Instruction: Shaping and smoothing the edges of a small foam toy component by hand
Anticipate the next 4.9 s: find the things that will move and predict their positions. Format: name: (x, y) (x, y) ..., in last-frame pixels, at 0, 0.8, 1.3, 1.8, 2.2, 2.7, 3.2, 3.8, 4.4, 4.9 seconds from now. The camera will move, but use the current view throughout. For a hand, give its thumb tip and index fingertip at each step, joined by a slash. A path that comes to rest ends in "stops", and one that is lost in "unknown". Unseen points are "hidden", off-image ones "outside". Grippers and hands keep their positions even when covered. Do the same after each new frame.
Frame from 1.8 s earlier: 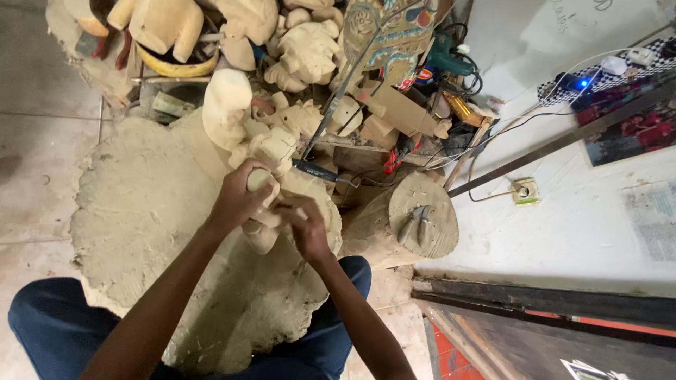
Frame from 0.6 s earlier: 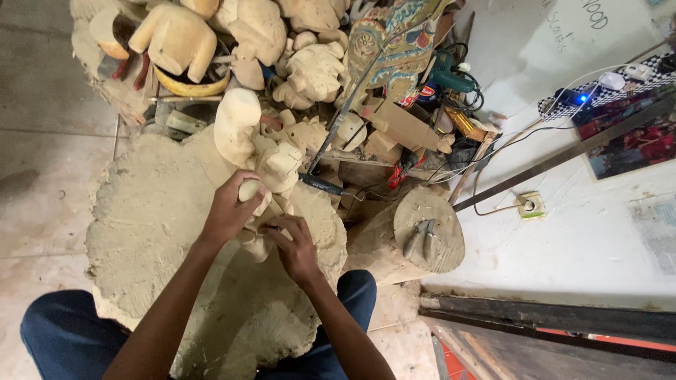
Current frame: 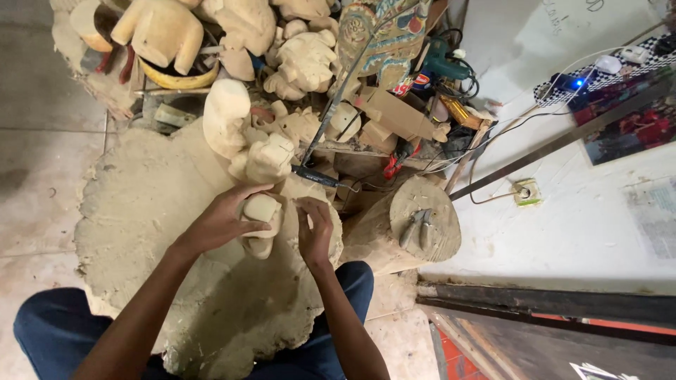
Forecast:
blocky pale carved figurine with marked square head: (265, 159) (265, 159) (265, 159) (269, 159) (251, 165) (192, 146) (188, 137) (178, 142) stops
small folded piece of sandpaper: (304, 214) (299, 202) (309, 198) (302, 191) (297, 185) (290, 177) (300, 220) (313, 203) (279, 200) (293, 183)
left hand: (275, 227)/(275, 185) (285, 235)/(278, 200) (255, 186)/(255, 158) (287, 179)/(272, 141) (269, 184)/(244, 145) (209, 164)/(175, 131) (208, 145)/(168, 120) (290, 243)/(287, 191) (284, 222)/(267, 196) (280, 225)/(268, 187)
right hand: (300, 204)/(294, 201) (297, 199)/(290, 195) (301, 194)/(299, 187) (271, 182)/(285, 153) (259, 181)/(262, 147) (280, 179)/(277, 172) (291, 227)/(293, 216) (315, 207)/(310, 207) (279, 204)/(268, 200) (292, 187)/(282, 185)

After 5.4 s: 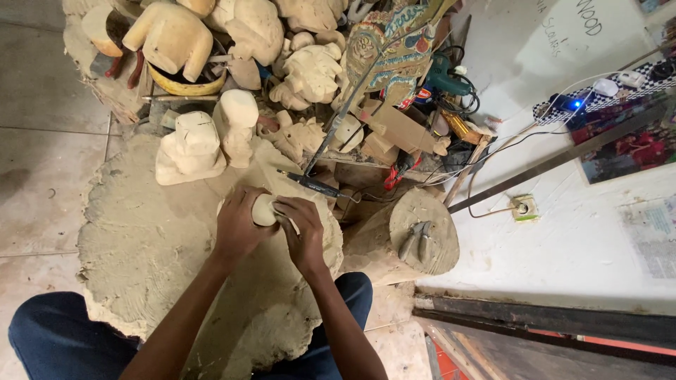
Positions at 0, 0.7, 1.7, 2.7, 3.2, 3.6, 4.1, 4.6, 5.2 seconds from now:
small folded piece of sandpaper: (286, 216) (281, 217) (280, 204) (279, 200) (293, 197) (289, 201) (284, 199) (272, 193) (287, 201)
right hand: (279, 213)/(274, 204) (276, 217)/(272, 211) (279, 209)/(272, 202) (271, 212)/(271, 204) (294, 198)/(285, 194) (289, 203)/(287, 199) (283, 202)/(272, 200) (270, 203)/(262, 200) (290, 202)/(281, 196)

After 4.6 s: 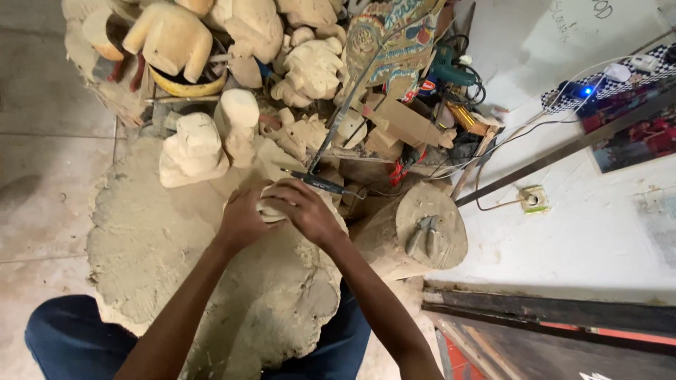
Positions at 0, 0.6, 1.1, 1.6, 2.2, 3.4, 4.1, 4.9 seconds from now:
small folded piece of sandpaper: (271, 194) (288, 202) (292, 205) (288, 211) (305, 204) (279, 190) (286, 191) (311, 191)
left hand: (292, 228)/(272, 188) (285, 223)/(267, 189) (283, 221)/(269, 187) (285, 221)/(269, 186) (279, 224)/(272, 184) (281, 209)/(267, 180) stops
right hand: (270, 205)/(262, 201) (291, 203)/(282, 196) (294, 204)/(289, 196) (287, 211)/(284, 202) (304, 200)/(300, 193) (278, 192)/(273, 189) (285, 193)/(278, 191) (309, 186)/(304, 183)

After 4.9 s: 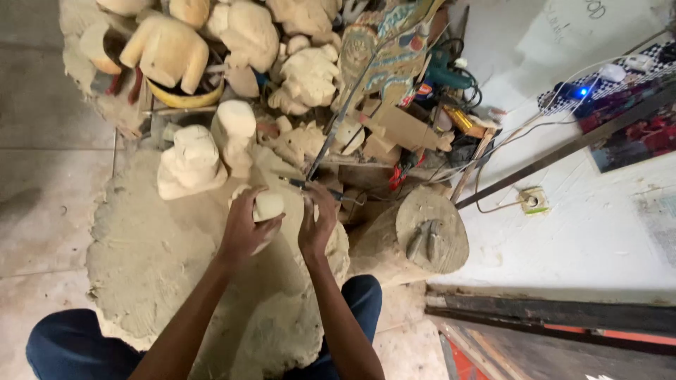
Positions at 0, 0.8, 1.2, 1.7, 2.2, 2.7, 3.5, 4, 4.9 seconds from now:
small pale carved figurine with rounded head: (266, 211) (272, 211) (273, 212) (275, 209) (276, 211) (276, 210) (274, 208) (277, 209) (267, 231)
small folded piece of sandpaper: (311, 198) (286, 205) (290, 208) (290, 208) (297, 206) (287, 215) (295, 204) (298, 201) (291, 210)
left hand: (284, 218)/(266, 187) (286, 218)/(281, 182) (285, 216)/(280, 184) (285, 216)/(279, 184) (285, 216)/(279, 184) (285, 210)/(281, 182) (278, 225)/(277, 182) (291, 220)/(276, 182) (278, 219)/(266, 185)
right hand: (309, 193)/(304, 191) (283, 207)/(278, 203) (287, 210)/(281, 202) (291, 213)/(284, 206) (297, 207)/(291, 196) (279, 217)/(275, 210) (294, 204)/(287, 202) (301, 204)/(296, 193) (281, 210)/(279, 204)

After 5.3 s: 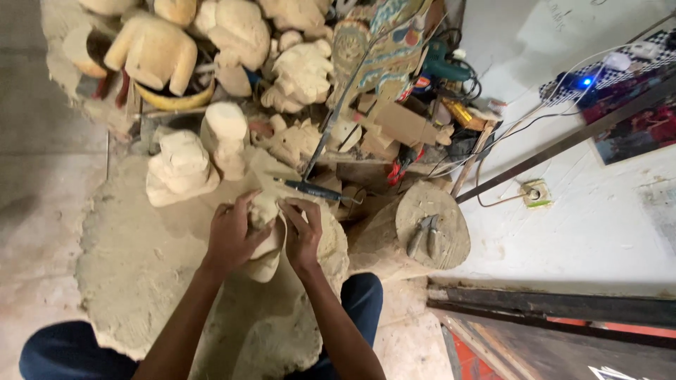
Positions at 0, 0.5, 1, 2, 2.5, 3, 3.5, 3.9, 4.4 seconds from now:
small folded piece of sandpaper: (287, 210) (293, 211) (288, 212) (295, 214) (294, 208) (297, 203) (290, 205) (299, 208) (306, 210)
left hand: (274, 224)/(259, 190) (279, 223)/(270, 187) (278, 232)/(271, 192) (280, 230)/(266, 194) (279, 225)/(265, 189) (272, 215)/(265, 186) (272, 212)/(268, 185) (271, 211)/(271, 187) (276, 225)/(276, 189)
right hand: (286, 209)/(280, 200) (290, 210)/(284, 205) (288, 212)/(281, 207) (290, 215)/(286, 210) (291, 208)/(286, 198) (296, 207)/(292, 197) (288, 207)/(285, 198) (291, 206)/(286, 202) (306, 209)/(300, 200)

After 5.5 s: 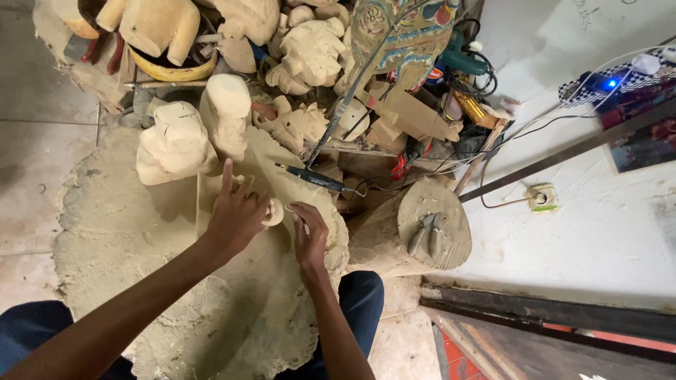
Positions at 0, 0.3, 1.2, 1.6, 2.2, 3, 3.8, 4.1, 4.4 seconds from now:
small pale carved figurine with rounded head: (235, 208) (228, 205) (221, 202) (220, 198) (221, 202) (222, 204) stops
small folded piece of sandpaper: (294, 213) (283, 211) (276, 219) (274, 214) (281, 212) (306, 207) (283, 207) (276, 212) (275, 201)
right hand: (296, 211)/(287, 206) (289, 209)/(281, 204) (276, 220)/(268, 219) (272, 218)/(269, 217) (280, 209)/(274, 211) (308, 208)/(300, 204) (281, 212)/(276, 202) (276, 224)/(267, 208) (277, 204)/(271, 197)

